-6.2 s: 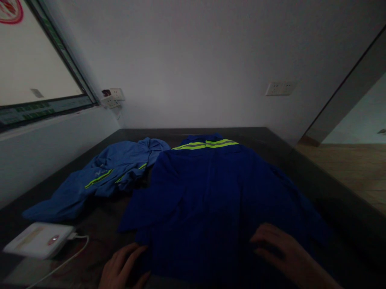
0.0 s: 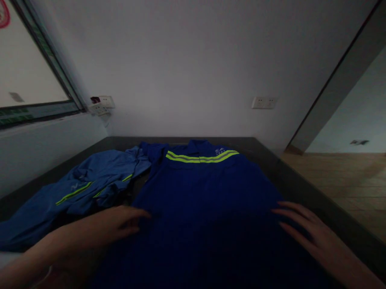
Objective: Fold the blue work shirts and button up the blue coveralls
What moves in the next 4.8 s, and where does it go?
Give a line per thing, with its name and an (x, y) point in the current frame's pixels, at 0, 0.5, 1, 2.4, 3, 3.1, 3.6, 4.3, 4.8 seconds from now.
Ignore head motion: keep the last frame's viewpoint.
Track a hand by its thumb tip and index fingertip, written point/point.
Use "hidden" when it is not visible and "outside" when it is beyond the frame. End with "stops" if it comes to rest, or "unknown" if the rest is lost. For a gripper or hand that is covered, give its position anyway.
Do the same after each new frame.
dark blue work shirt with reflective stripe: (202, 205) (202, 205) (200, 179) (200, 184) (201, 189) (201, 189) (201, 190) (205, 185) (207, 172)
left hand: (135, 232)/(148, 221) (181, 173)/(183, 166) (185, 147)/(184, 144) (194, 166)/(195, 166) (193, 172)/(192, 175) (193, 170)/(191, 174) (190, 172)/(190, 171) (208, 168)/(211, 163) (205, 142)/(205, 147)
right hand: (284, 228)/(275, 215) (220, 188)/(218, 183) (209, 143)/(209, 142) (213, 166)/(212, 165) (212, 174)/(213, 176) (212, 172)/(213, 175) (212, 170)/(212, 170) (216, 163)/(218, 165) (215, 145)/(217, 148)

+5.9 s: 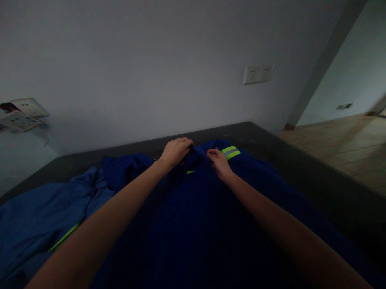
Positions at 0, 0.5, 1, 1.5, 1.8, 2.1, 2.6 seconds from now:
dark blue work shirt with reflective stripe: (198, 212) (198, 213) (196, 212) (193, 209) (192, 202) stops
left hand: (189, 148)/(193, 146) (189, 140)/(192, 141) (182, 166)/(186, 141) (169, 155)/(171, 145) (169, 140)/(166, 133) (179, 161)/(178, 153) (159, 156)/(159, 150)
right hand: (206, 151)/(208, 152) (205, 161)/(197, 164) (200, 148)/(203, 153) (199, 142)/(199, 145) (194, 135)/(190, 135) (193, 152)/(191, 147) (208, 145)/(209, 143)

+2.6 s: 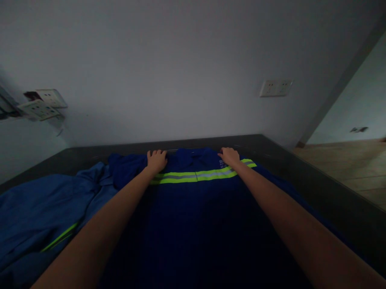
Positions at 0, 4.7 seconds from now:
left hand: (168, 159)/(168, 153) (15, 180)/(21, 168)

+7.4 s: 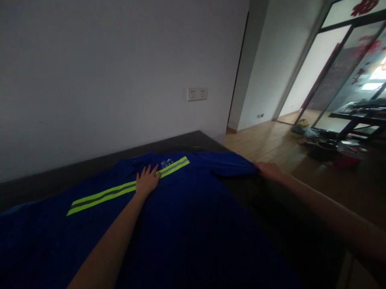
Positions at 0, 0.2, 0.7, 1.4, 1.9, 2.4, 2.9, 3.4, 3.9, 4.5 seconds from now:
dark blue work shirt with reflective stripe: (154, 223) (154, 224) (153, 225) (152, 229) (147, 224) (142, 224) stops
right hand: (259, 171)/(254, 169) (260, 166)/(259, 161) (263, 144)/(261, 131) (198, 160)/(197, 155) (178, 155)/(181, 152) (176, 153)/(179, 151) (153, 161)/(154, 157) (158, 158)/(160, 155) (152, 161)/(154, 156) (150, 160)/(150, 155)

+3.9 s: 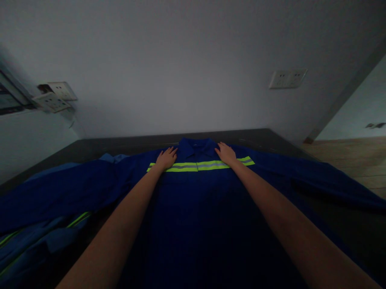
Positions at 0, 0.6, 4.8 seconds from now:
right hand: (216, 150)/(217, 145) (216, 148)/(215, 143) (208, 212)/(207, 214)

